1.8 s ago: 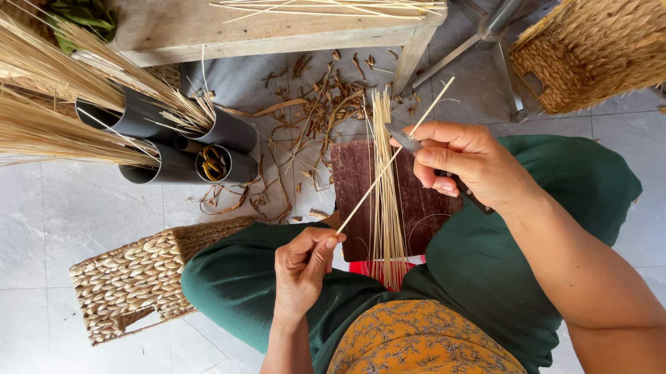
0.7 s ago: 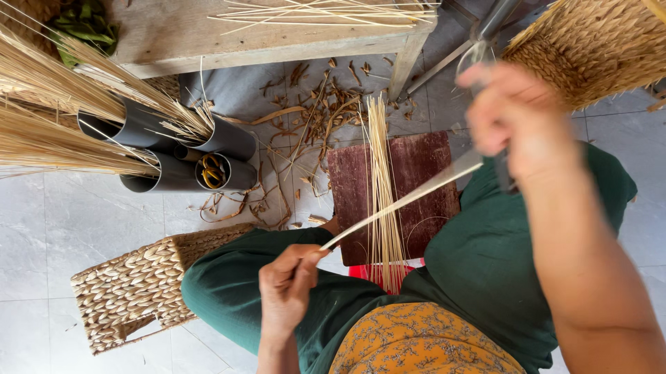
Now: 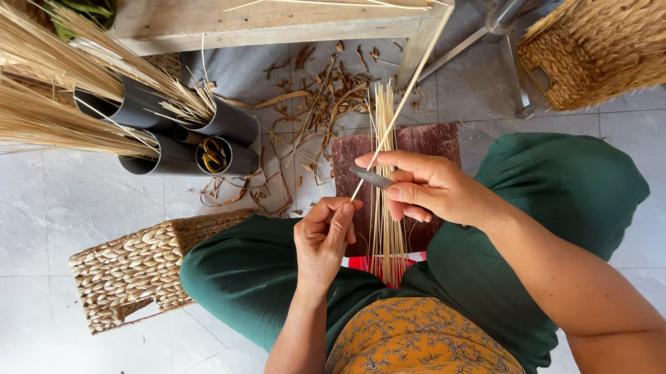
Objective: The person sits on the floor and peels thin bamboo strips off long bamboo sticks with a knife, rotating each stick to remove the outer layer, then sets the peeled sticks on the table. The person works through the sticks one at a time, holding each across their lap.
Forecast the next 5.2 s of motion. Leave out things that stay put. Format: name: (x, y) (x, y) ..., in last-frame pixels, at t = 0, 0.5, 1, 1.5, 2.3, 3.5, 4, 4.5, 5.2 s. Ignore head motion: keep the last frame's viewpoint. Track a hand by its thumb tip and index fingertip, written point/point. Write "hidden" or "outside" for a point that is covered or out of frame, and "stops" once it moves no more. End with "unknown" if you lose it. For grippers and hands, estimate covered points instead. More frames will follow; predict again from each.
small black-handled knife: (404, 194) (476, 130) (416, 188) (408, 210) (400, 200) (410, 190) (476, 140) (413, 208) (418, 193)
thin bamboo stick: (402, 104) (393, 113) (390, 104) (378, 100) (412, 114) (410, 128) (406, 163) (366, 115) (370, 110)
left hand: (349, 207)/(358, 207) (340, 214)/(349, 213) (346, 208)/(355, 205) (340, 204)/(351, 201) (352, 215)/(359, 216) (350, 224)/(356, 227) (328, 244)/(336, 248) (327, 220)/(339, 222) (337, 210)/(349, 212)
right hand: (393, 191)/(364, 162) (462, 118)/(442, 78) (398, 178)/(379, 151) (387, 210)/(358, 191) (388, 191)/(366, 179) (399, 178)/(377, 166) (472, 116)/(450, 104) (399, 201)/(371, 157) (407, 175)/(389, 143)

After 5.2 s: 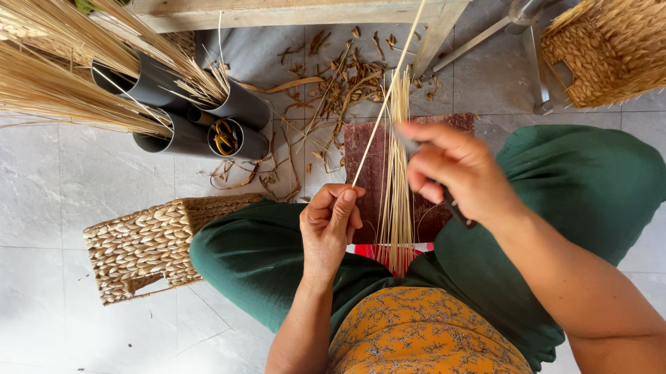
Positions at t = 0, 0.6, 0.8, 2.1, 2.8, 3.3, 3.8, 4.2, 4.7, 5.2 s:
small black-handled knife: (434, 177) (412, 194) (412, 195) (485, 123) outside outside (410, 69) (452, 151) (460, 187) (458, 196)
thin bamboo stick: (389, 91) (390, 91) (388, 92) (451, 81) outside outside hidden hidden hidden hidden
left hand: (350, 191)/(363, 194) (354, 191)/(366, 194) (354, 190)/(366, 193) (331, 203)/(334, 199) (325, 178)/(329, 173) (335, 183)/(337, 180) (384, 187)/(375, 188) (378, 190)/(373, 192) (371, 200)/(369, 198) (370, 226)/(370, 227)
right hand: (423, 158)/(407, 125) (397, 183)/(377, 146) (396, 184)/(376, 155) (475, 100)/(461, 68) outside outside (404, 20)/(401, 37) (455, 129)/(439, 116) (462, 166)/(446, 155) (457, 174)/(444, 158)

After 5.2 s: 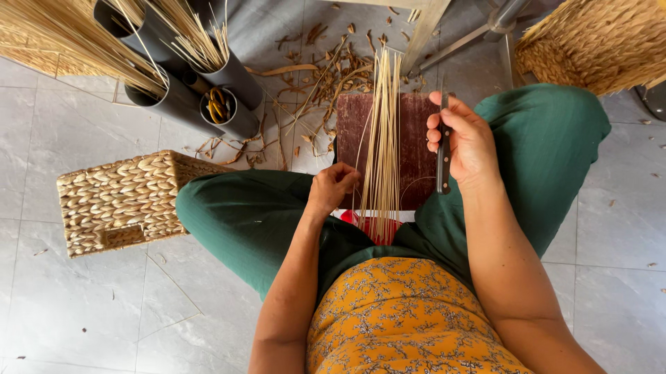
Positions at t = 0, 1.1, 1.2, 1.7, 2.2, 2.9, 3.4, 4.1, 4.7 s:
small black-handled knife: (444, 133) (415, 156) (408, 163) (397, 168) (501, 125) (436, 155) (461, 147) (466, 141) (399, 185)
thin bamboo stick: (363, 135) (373, 106) (417, 86) (430, 88) (359, 125) (381, 149) (321, 115) (371, 148) (366, 164)
left hand: (361, 168)/(360, 172) (340, 164)/(344, 167) (352, 172)/(354, 173) (358, 164)/(359, 164) (284, 183)/(288, 182) (331, 184)/(334, 181) (278, 174)/(282, 171) (302, 189)/(305, 186) (340, 185)/(341, 179)
right hand: (444, 110)/(434, 97) (408, 142)/(394, 113) (400, 153)/(384, 124) (386, 155)/(373, 141) (506, 99)/(502, 85) (432, 135)/(424, 123) (455, 133)/(447, 111) (465, 122)/(463, 107) (389, 168)/(376, 152)

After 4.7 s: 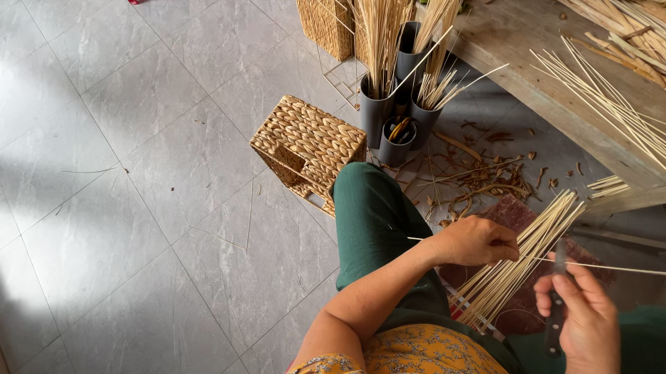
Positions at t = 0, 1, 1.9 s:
small black-handled knife: (557, 297) (555, 291) (513, 307)
thin bamboo stick: (546, 260) (593, 258) (478, 166)
left hand: (517, 257)/(514, 253) (516, 250)/(512, 252) (487, 183)/(488, 180)
right hand: (561, 278)/(555, 258) (560, 273)/(555, 250) (515, 295)/(498, 273)

